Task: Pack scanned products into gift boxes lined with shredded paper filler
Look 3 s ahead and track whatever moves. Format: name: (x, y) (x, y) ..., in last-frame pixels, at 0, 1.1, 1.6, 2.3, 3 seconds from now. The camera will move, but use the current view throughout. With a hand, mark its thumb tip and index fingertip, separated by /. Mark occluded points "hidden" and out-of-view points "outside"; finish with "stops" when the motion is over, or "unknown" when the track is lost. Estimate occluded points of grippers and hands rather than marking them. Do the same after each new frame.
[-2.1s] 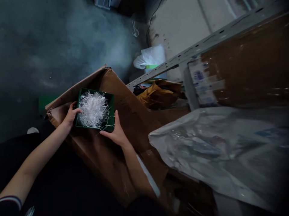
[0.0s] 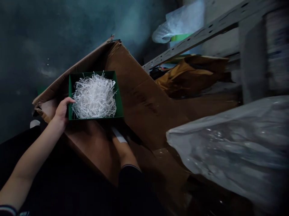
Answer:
green gift box with shredded paper: hidden (95, 102) (95, 103) (97, 111) (97, 106)

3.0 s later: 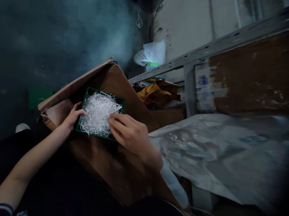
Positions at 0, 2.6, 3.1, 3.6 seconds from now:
green gift box with shredded paper: (101, 115) (96, 109) stops
left hand: (86, 113)/(84, 103) (82, 111)/(77, 104) (84, 113)/(75, 101) (84, 114)/(77, 100)

